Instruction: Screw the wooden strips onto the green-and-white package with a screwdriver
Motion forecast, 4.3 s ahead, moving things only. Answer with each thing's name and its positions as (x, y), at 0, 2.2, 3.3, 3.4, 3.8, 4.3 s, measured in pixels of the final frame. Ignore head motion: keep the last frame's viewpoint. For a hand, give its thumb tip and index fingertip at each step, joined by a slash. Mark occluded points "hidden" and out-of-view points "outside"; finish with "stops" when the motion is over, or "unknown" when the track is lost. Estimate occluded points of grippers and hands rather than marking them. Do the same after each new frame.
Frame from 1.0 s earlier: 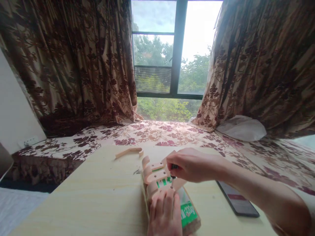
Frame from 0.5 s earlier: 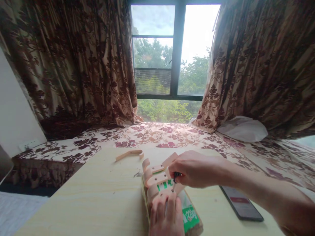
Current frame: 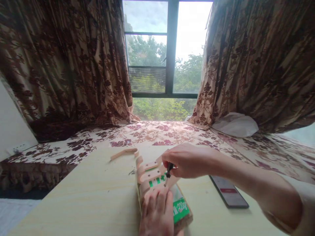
black-handled screwdriver: (169, 172) (184, 165) (189, 164) (190, 165) (187, 165) (187, 166)
left hand: (183, 223)/(171, 195) (147, 215)/(141, 194) (135, 173)/(130, 169) (133, 173)/(129, 169) (141, 174)/(143, 178) (160, 184)/(162, 191)
right hand: (174, 173)/(168, 171) (183, 172)/(179, 170) (187, 171)/(186, 169) stops

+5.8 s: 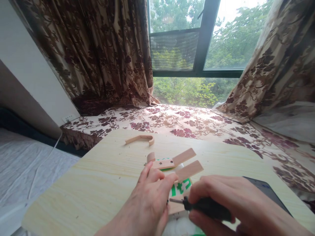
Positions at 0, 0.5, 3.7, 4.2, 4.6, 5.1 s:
black-handled screwdriver: (197, 206) (193, 202) hidden (185, 186) (187, 195) (179, 189)
small metal screw: hidden hidden (166, 201) (166, 201) (165, 209) hidden

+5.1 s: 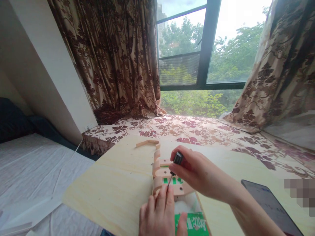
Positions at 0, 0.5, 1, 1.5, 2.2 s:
right hand: (172, 166)/(175, 167) (165, 162)/(176, 163) (166, 161)/(172, 161) (169, 163)/(177, 167) (170, 165)/(170, 165)

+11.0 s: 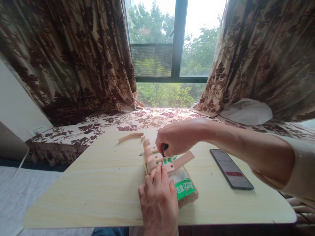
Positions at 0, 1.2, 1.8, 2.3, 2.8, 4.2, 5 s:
black-handled screwdriver: (164, 150) (164, 148) (170, 135) (162, 161) (161, 162) (161, 163) (167, 142)
left hand: (164, 179)/(164, 163) (155, 184)/(145, 171) (150, 179)/(137, 169) (161, 190)/(161, 177) (164, 190)/(163, 177) (170, 189)/(163, 172) (168, 185)/(163, 169)
right hand: (169, 152)/(165, 157) (159, 150)/(162, 148) (165, 136)/(167, 140) (166, 167)/(168, 166) (164, 166)/(168, 167) (164, 166)/(170, 166) (159, 139)/(168, 144)

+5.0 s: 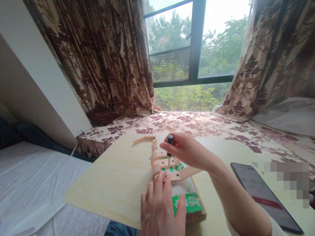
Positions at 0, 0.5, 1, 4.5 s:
black-handled screwdriver: (169, 149) (166, 153) (166, 154) (170, 170)
small metal screw: (165, 174) (166, 175) (166, 176) (169, 185)
right hand: (161, 145)/(171, 151) (158, 150)/(169, 155) (157, 152)/(170, 157) (170, 167)/(166, 176)

